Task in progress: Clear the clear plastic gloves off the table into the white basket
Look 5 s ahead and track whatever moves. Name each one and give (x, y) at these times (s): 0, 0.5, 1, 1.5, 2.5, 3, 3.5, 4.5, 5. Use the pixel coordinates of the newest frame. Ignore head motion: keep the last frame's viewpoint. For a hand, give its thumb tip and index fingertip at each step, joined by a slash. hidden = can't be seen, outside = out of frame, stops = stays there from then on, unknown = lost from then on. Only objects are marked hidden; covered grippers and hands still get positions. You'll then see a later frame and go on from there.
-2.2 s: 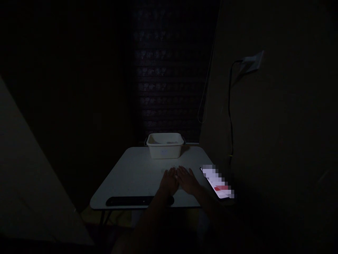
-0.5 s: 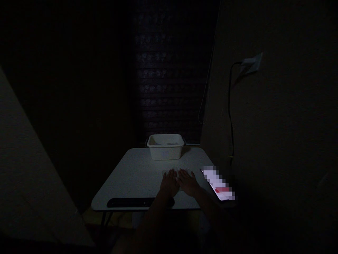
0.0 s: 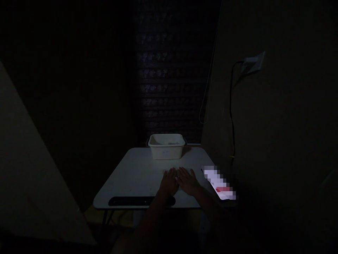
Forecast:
left hand: (178, 181)/(177, 172) (178, 181)/(177, 173) (173, 178)/(169, 170) (171, 177)/(168, 169) (176, 177)/(172, 170) (171, 179)/(168, 172) (175, 177)/(172, 170) (173, 178)/(170, 170) (172, 178)/(169, 171)
right hand: (177, 179)/(176, 171) (177, 180)/(176, 173) (184, 179)/(183, 172) (186, 176)/(184, 171) (181, 176)/(181, 169) (174, 179)/(175, 171) (181, 175)/(181, 167) (182, 178)/(182, 170) (183, 178)/(182, 171)

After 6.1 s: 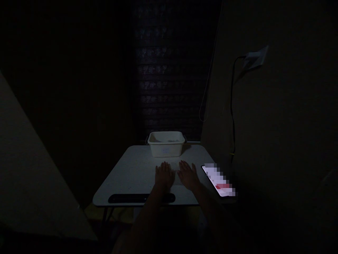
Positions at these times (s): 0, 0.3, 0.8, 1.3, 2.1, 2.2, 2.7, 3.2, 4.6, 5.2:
left hand: (172, 173)/(168, 165) (172, 176)/(170, 168) (172, 172)/(166, 165) (176, 176)/(175, 169) (175, 175)/(171, 167) (176, 175)/(173, 167) (176, 177)/(174, 169) (172, 175)/(167, 168) (171, 174)/(167, 167) (173, 172)/(170, 164)

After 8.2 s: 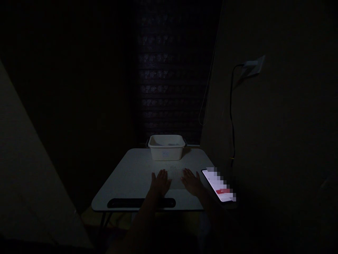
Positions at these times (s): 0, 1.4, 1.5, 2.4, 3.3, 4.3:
left hand: (170, 179)/(167, 172) (165, 178)/(162, 171) (166, 177)/(163, 170) (172, 179)/(170, 172) (176, 180)/(174, 172) (175, 180)/(174, 173)

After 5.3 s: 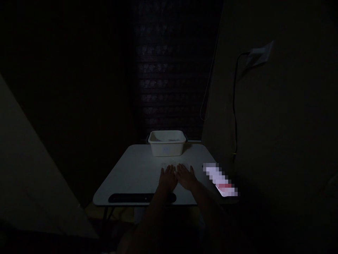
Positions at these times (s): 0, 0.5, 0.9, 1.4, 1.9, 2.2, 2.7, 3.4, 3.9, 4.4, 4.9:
left hand: (177, 175)/(176, 168) (170, 173)/(167, 167) (175, 173)/(173, 165) (175, 175)/(173, 167) (170, 173)/(167, 165) (178, 176)/(177, 167) (172, 175)/(170, 168) (175, 174)/(174, 167) (169, 174)/(167, 168) (171, 174)/(167, 167) unknown
right hand: (175, 173)/(176, 167) (183, 174)/(183, 166) (177, 170)/(177, 164) (179, 173)/(179, 167) (184, 171)/(184, 164) (176, 170)/(176, 165) (183, 173)/(182, 167) (174, 172)/(174, 166) (179, 174)/(179, 167) (195, 171)/(192, 163) (188, 169)/(191, 161)

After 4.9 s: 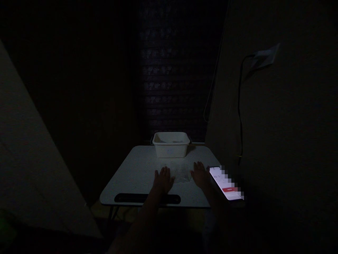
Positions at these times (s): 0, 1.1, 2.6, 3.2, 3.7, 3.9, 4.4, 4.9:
clear plastic glove: (181, 173) (178, 174) (175, 172) stops
right hand: (192, 171)/(194, 163) (190, 171)/(192, 163) (177, 175)/(176, 168) (176, 178)/(175, 170) (176, 178)/(175, 171) (177, 177)/(176, 170) (176, 176)/(176, 168) (175, 178)/(174, 171)

